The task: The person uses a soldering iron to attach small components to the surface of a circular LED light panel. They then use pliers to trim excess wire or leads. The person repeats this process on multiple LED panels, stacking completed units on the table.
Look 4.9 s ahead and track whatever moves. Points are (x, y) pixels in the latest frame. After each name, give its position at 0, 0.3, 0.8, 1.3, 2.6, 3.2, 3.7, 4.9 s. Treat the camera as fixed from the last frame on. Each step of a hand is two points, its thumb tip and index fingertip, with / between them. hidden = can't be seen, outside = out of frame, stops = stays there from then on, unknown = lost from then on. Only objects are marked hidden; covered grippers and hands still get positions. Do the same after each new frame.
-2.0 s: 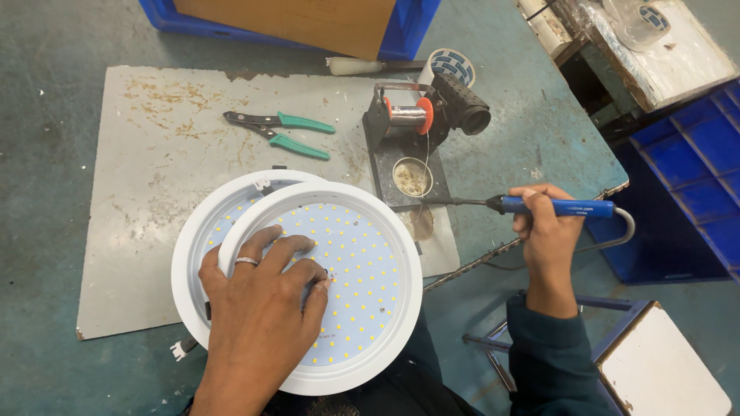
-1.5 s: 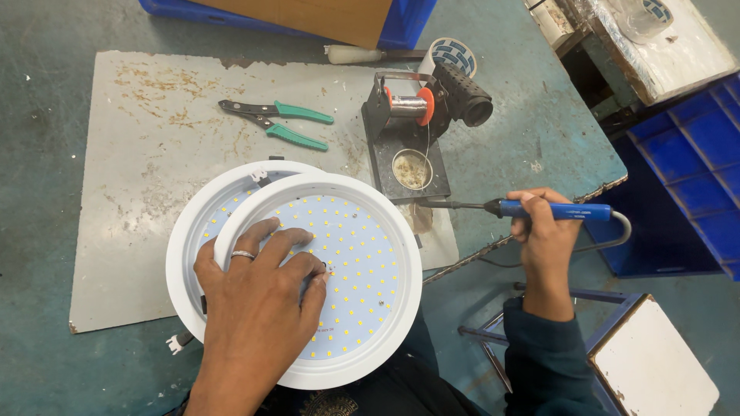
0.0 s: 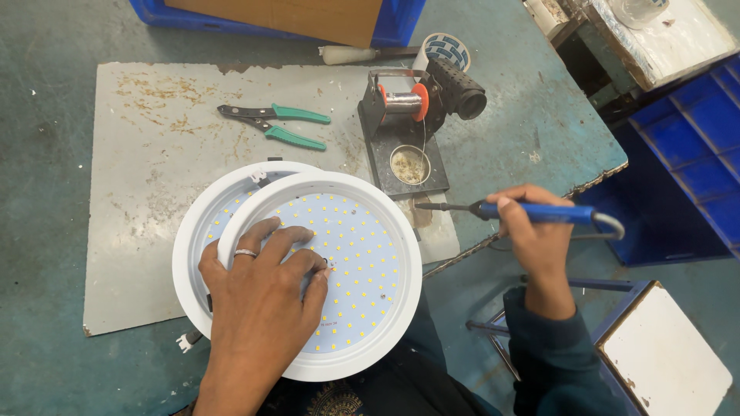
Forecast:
blue soldering iron: (509, 211) (502, 248) (498, 248) (530, 235) (476, 232) (468, 240) stops
left hand: (319, 274)/(315, 269) (319, 275)/(316, 269) (318, 274)/(316, 270) (319, 273)/(317, 268) (321, 265)/(317, 263) (324, 266)/(323, 266) (335, 267)/(328, 270) (338, 268)/(329, 270)
right hand: (504, 199)/(494, 197) (487, 236)/(485, 229) (481, 235)/(480, 231) (537, 224)/(525, 220) (495, 219)/(476, 225) (485, 225)/(466, 233) (479, 229)/(460, 236) (472, 231)/(453, 240)

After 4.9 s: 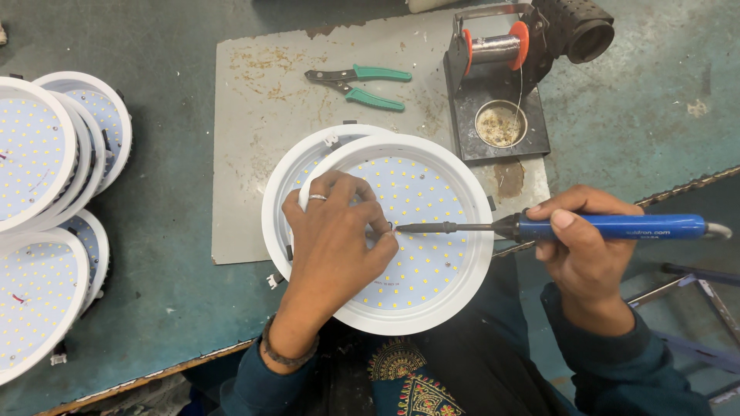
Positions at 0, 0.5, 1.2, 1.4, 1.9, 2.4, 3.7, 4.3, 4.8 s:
blue soldering iron: (553, 228) (569, 220) (564, 225) (567, 222) (520, 194) (468, 180) (460, 206) (467, 152) (443, 158)
round white LED panel: (397, 233) (397, 233) (397, 233) (397, 233) (402, 228) (219, 80) (151, 52) stops
round white LED panel: (301, 171) (301, 171) (301, 171) (301, 171) (301, 171) (373, 201) (373, 205) (374, 209) (368, 202)
left hand: (388, 238)/(381, 238) (389, 239)/(381, 238) (389, 240)/(381, 239) (389, 240)/(381, 239) (340, 178)/(327, 151) (115, 159)/(80, 124) (338, 233)/(344, 216) (341, 236)/(341, 218) (343, 239)/(344, 200)
right hand: (564, 212)/(540, 220) (579, 205)/(553, 213) (582, 212)/(557, 214) (599, 210)/(570, 213) (515, 250)/(532, 199) (467, 246)/(490, 186) (441, 251)/(472, 189) (463, 208)/(480, 149) (435, 221)/(453, 157)

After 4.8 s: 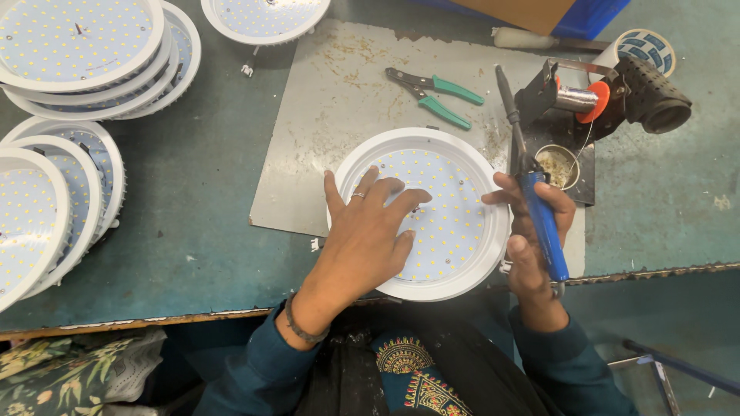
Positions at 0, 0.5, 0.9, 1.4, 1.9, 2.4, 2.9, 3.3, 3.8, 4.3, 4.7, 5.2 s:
blue soldering iron: (533, 187) (538, 191) (532, 215) (556, 152) (509, 163) (489, 138) (488, 152) (489, 143) (482, 141) (480, 141) (482, 141) (506, 180)
round white LED panel: (419, 213) (421, 216) (420, 215) (423, 207) (411, 191) (406, 190) (408, 196) (411, 209) (408, 218) (406, 218) (405, 219) (413, 221)
left hand: (407, 235)/(425, 199) (407, 239)/(422, 203) (416, 211)/(417, 209) (414, 208)/(415, 194) (396, 182)/(405, 180) (391, 200)/(404, 191) (403, 204)/(410, 192) (400, 214)/(403, 212) (397, 223)/(402, 218) (402, 225)/(396, 221) (404, 224)/(396, 221) (406, 228)/(401, 225)
right hand: (511, 240)/(539, 189) (504, 237)/(544, 194) (478, 267)/(528, 222) (491, 213)/(541, 166) (476, 225)/(505, 175) (469, 205)/(490, 144) (470, 207)/(485, 146) (484, 212)/(482, 149) (480, 212)/(476, 150) (481, 211)/(477, 151) (480, 209)/(480, 151) (484, 219)/(497, 183)

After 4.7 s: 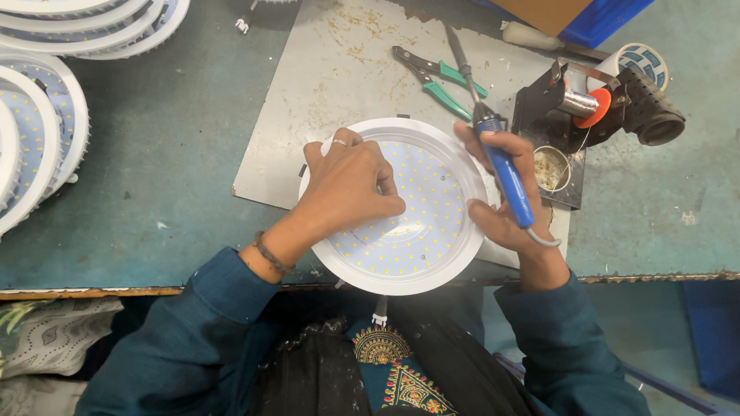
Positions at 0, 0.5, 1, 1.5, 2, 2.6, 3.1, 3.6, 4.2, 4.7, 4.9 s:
blue soldering iron: (490, 131) (511, 176) (506, 182) (504, 182) (536, 196) (556, 237) (540, 211) (571, 196) (564, 204) (559, 205) (566, 203)
round white LED panel: (393, 206) (403, 209) stops
right hand: (475, 205)/(488, 142) (480, 216)/(503, 179) (484, 220)/(499, 187) (485, 220)/(499, 184) (537, 228)/(547, 191) (532, 228)/(524, 216) (510, 204)/(495, 197) (567, 181)/(546, 180) (557, 190)/(537, 191) (556, 191)/(536, 192) (567, 190)/(543, 191)

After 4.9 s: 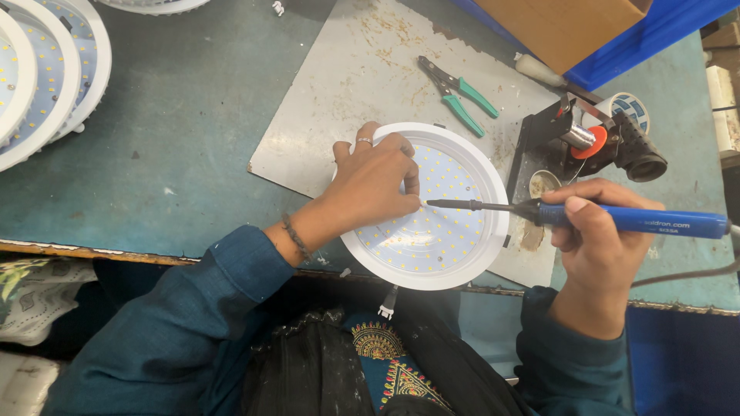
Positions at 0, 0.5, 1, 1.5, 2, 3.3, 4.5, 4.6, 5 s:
blue soldering iron: (575, 215) (565, 225) (581, 246) (563, 183) (530, 127) (519, 203) (526, 201) (527, 202) (568, 230)
round white LED panel: (422, 206) (422, 206) (422, 206) (422, 206) (415, 202) (416, 229) (418, 234) (419, 236) (417, 241)
left hand: (409, 208)/(405, 204) (407, 205)/(406, 202) (409, 209)/(405, 204) (412, 192)/(408, 152) (391, 269)/(376, 267) (427, 231)/(424, 229) (422, 238)/(418, 237) stops
right hand: (578, 202)/(554, 202) (572, 214)/(549, 208) (591, 237)/(567, 237) (581, 203)/(574, 172) (492, 185)/(528, 132) (479, 246)/(522, 204) (489, 245)/(529, 200) (488, 243)/(529, 201) (554, 245)/(578, 225)

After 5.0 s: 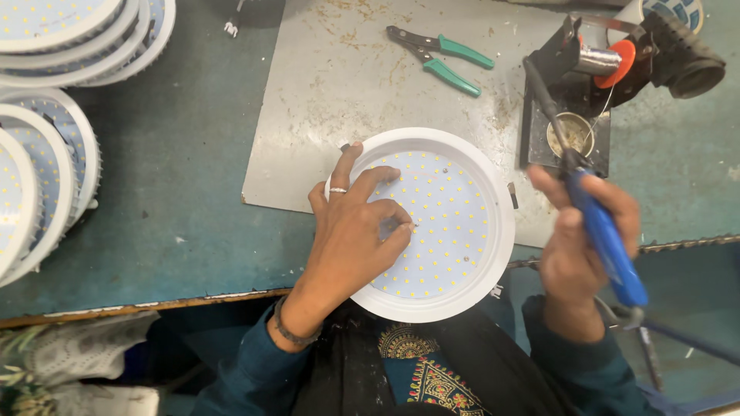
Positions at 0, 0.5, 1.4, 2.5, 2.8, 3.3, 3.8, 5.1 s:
blue soldering iron: (582, 191) (598, 254) (562, 261) (578, 271) (573, 270) (566, 286) (586, 247) (515, 183)
left hand: (405, 233)/(402, 232) (398, 232)/(394, 233) (395, 237)/(391, 236) (399, 236)/(396, 236) (399, 238)/(397, 237) (401, 239)/(398, 236) (399, 234)/(397, 226) (318, 53)/(318, 53)
right hand: (565, 213)/(595, 182) (641, 274)/(626, 242) (563, 255)/(550, 249) (579, 261)/(568, 246) (566, 259)/(560, 247) (559, 275)/(600, 255) (610, 268)/(614, 235) (482, 229)/(510, 186)

